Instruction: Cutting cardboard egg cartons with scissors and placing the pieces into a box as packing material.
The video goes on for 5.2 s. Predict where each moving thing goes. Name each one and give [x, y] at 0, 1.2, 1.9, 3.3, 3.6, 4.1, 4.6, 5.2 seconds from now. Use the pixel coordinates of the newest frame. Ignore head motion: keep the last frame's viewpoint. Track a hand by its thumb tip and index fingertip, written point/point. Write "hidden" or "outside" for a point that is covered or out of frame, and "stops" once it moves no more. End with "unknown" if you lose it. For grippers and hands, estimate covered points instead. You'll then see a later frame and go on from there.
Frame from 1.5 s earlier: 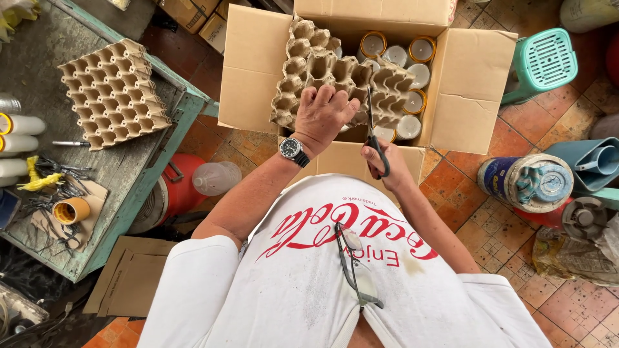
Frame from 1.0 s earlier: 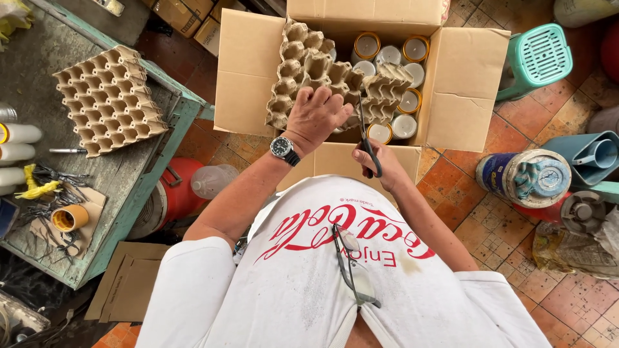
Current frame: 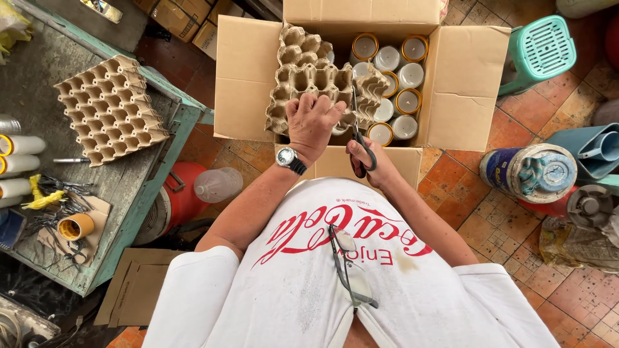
black-handled scissors: [357, 135] [396, 63] [404, 76] stops
small egg carton piece: [369, 92] [344, 89] [343, 90] [356, 117] [355, 120] [355, 122] stops
small egg carton piece: [322, 89] [296, 103] [282, 112] [271, 124] [279, 124] [314, 116] [359, 69] [342, 44]
left hand: [335, 108]/[340, 110] [290, 114]/[292, 94] [277, 132]/[268, 114] [268, 143]/[259, 126] [276, 139]/[267, 122] [319, 136]/[324, 136] [328, 134]/[328, 112] [276, 160]/[270, 143]
right hand: [350, 139]/[349, 151] [394, 89]/[406, 71] [363, 103]/[375, 107] [358, 140]/[362, 132] [357, 141]/[361, 139] [331, 127]/[337, 109] [369, 66]/[384, 47] [341, 58]/[349, 38]

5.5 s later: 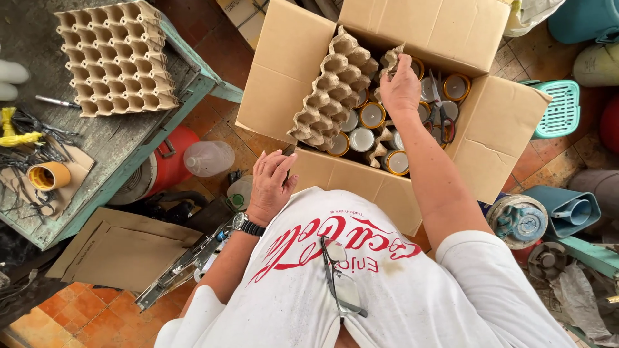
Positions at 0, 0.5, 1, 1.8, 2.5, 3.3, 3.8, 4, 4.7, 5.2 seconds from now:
black-handled scissors: [440, 111] [440, 111] [440, 111] [433, 104] [459, 119] [447, 159] [435, 158] [400, 159] [315, 181] [280, 172]
long half egg tray: [334, 89] [334, 89] [334, 89] [335, 88] [354, 102] [343, 90] stops
small egg carton piece: [391, 62] [382, 75] [382, 75] [382, 75] [382, 75] [382, 75] [382, 75] [382, 75] hidden hidden
left hand: [295, 174]/[295, 156] [282, 178]/[278, 158] [295, 155]/[293, 133] [297, 104]/[294, 90] [335, 141]/[338, 117] [338, 141]/[353, 131] [351, 146]/[360, 128] [369, 164]/[370, 142] [312, 163]/[316, 163] [231, 149]/[250, 154]
right hand: [386, 74]/[400, 58] [370, 94]/[374, 92] [382, 124]/[384, 115] [412, 133]/[431, 126] [468, 133]/[452, 136] [464, 193]/[450, 167] [460, 191]/[442, 166] [425, 191]/[407, 162] [346, 192]/[326, 182] [292, 185]/[289, 188]

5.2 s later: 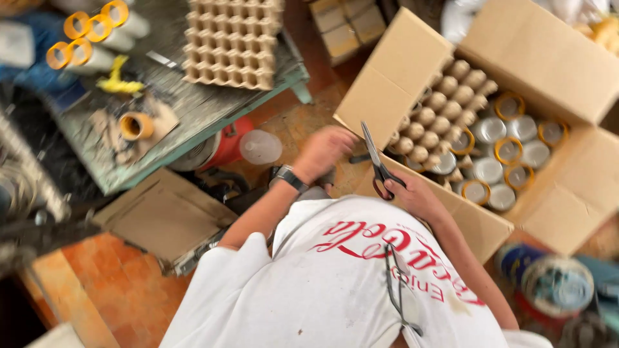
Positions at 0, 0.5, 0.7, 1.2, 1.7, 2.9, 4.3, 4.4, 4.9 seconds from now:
black-handled scissors: [377, 166] [407, 188] [410, 194] [408, 187] [399, 175] hidden hidden hidden [245, 54]
full cardboard egg tray: [232, 41] [227, 29] [227, 29] [222, 29] [217, 30] [214, 38] [201, 59] [194, 62] [206, 71]
full cardboard egg tray: hidden hidden hidden hidden hidden [245, 45] [244, 54] [243, 48] [216, 71]
left hand: [341, 133]/[352, 142] [265, 80]/[255, 69] [260, 76]/[249, 72] [245, 75]/[241, 68] [226, 56]/[222, 51] [221, 78]/[219, 71] [215, 115]/[211, 110] [222, 111]/[222, 108] [131, 77]/[171, 73]
right hand: [384, 181]/[378, 185] [408, 203]/[407, 191] [410, 207]/[407, 195] [411, 200]/[407, 188] [422, 183]/[399, 177] [241, 65]/[251, 72] [259, 91]/[260, 83] [242, 102]/[240, 92] [277, 100]/[277, 102]

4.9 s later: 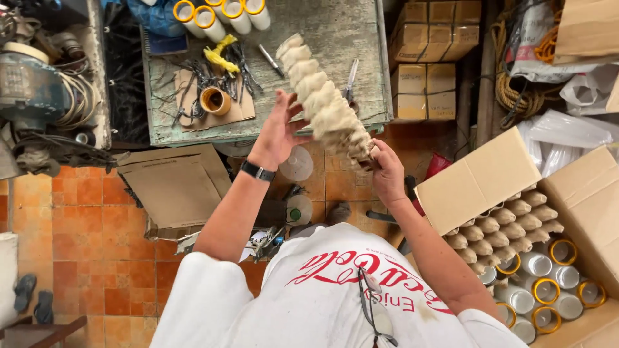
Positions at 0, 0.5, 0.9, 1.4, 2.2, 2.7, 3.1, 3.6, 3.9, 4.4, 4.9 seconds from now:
full cardboard egg tray: [324, 102] [333, 108] [352, 122] [334, 125] [250, 131] [220, 146] [293, 148] [541, 224] [555, 302] [536, 286] [615, 344]
full cardboard egg tray: [331, 104] [331, 110] [371, 117] [384, 129] [375, 141] [369, 48] stops
left hand: [279, 87]/[299, 91] [336, 132]/[318, 105] [368, 171]/[355, 130] [331, 150]/[325, 121] [240, 150]/[224, 130] [210, 166]/[191, 151] [293, 176]/[277, 148] outside/[604, 293] [520, 288]/[538, 262] [454, 261]/[468, 245] [454, 253]/[469, 247]
right hand: [372, 155]/[371, 157] [379, 142]/[381, 116] [360, 142]/[372, 128] [392, 138]/[402, 117] [400, 134]/[417, 120] [433, 39]/[436, 42] [343, 245]/[340, 183] [521, 319]/[527, 324] outside [533, 340]/[527, 335] outside

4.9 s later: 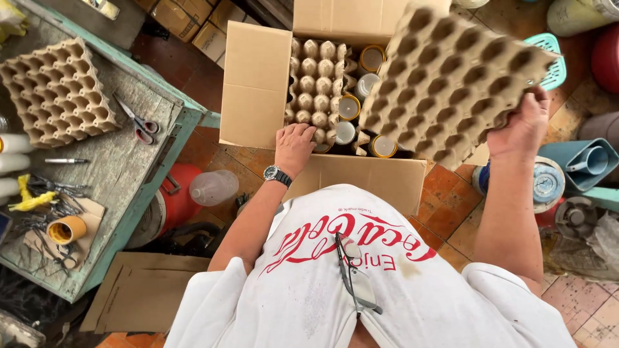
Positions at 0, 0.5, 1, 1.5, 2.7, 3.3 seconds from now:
full cardboard egg tray: [450, 87] [428, 83] [395, 100] [390, 100] [387, 95] [390, 94]
right hand: [518, 95]/[533, 88] [495, 57]/[497, 49] [464, 80]/[474, 66] [413, 97]/[424, 77] [385, 89]/[391, 63] [352, 124]/[355, 89]

